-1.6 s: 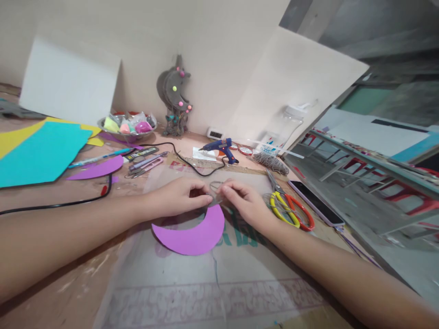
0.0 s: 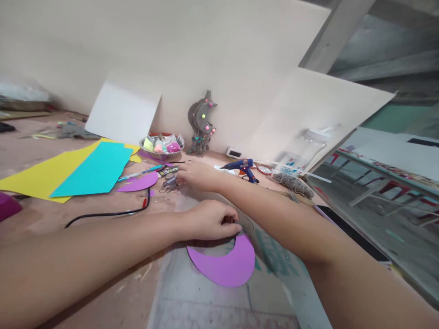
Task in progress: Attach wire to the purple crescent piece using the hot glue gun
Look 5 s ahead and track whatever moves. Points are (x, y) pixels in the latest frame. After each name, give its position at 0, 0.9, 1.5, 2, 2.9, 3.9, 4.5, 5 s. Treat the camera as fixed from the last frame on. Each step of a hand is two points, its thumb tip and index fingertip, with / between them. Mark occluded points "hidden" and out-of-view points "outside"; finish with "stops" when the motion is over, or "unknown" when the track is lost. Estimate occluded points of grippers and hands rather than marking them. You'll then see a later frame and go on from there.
small metal craft knife: (171, 186) (180, 193) (177, 193) (199, 201) (255, 221) hidden (246, 229) (249, 226)

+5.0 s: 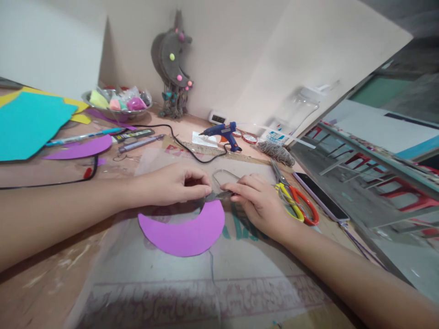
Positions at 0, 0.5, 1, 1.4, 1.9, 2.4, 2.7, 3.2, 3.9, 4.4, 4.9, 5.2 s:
small metal craft knife: (225, 194) (222, 195) (222, 196) (222, 197) (225, 193) (222, 194) (222, 195) (221, 195) (223, 194) (222, 195) (228, 190) (232, 187)
right hand: (233, 196)/(223, 187) (231, 197)/(220, 187) (229, 197)/(220, 189) (230, 197)/(221, 190) (233, 194)/(223, 186) (230, 197)/(221, 188) (230, 197)/(221, 189) (230, 197)/(220, 189) (230, 198)/(220, 187) (229, 198)/(219, 188) (234, 194)/(223, 183) (240, 190)/(228, 186)

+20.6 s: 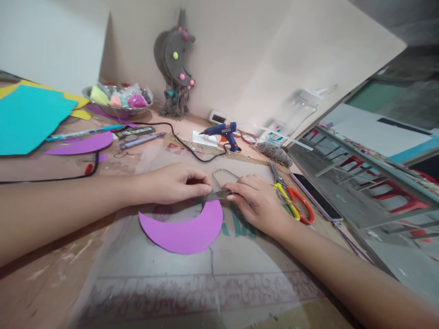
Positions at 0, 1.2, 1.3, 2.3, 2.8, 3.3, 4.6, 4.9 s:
purple crescent with gray twine: (188, 237) (189, 234) (189, 234) (188, 237) (188, 234) (187, 237) (197, 243) (197, 253)
small metal craft knife: (222, 194) (222, 194) (222, 194) (221, 195) (222, 193) (221, 195) (231, 196) (235, 200)
right hand: (228, 196)/(223, 188) (229, 196)/(224, 188) (228, 197)/(223, 188) (228, 196)/(223, 190) (229, 197)/(224, 188) (228, 197)/(223, 190) (214, 202)/(215, 205) (218, 200)/(217, 207)

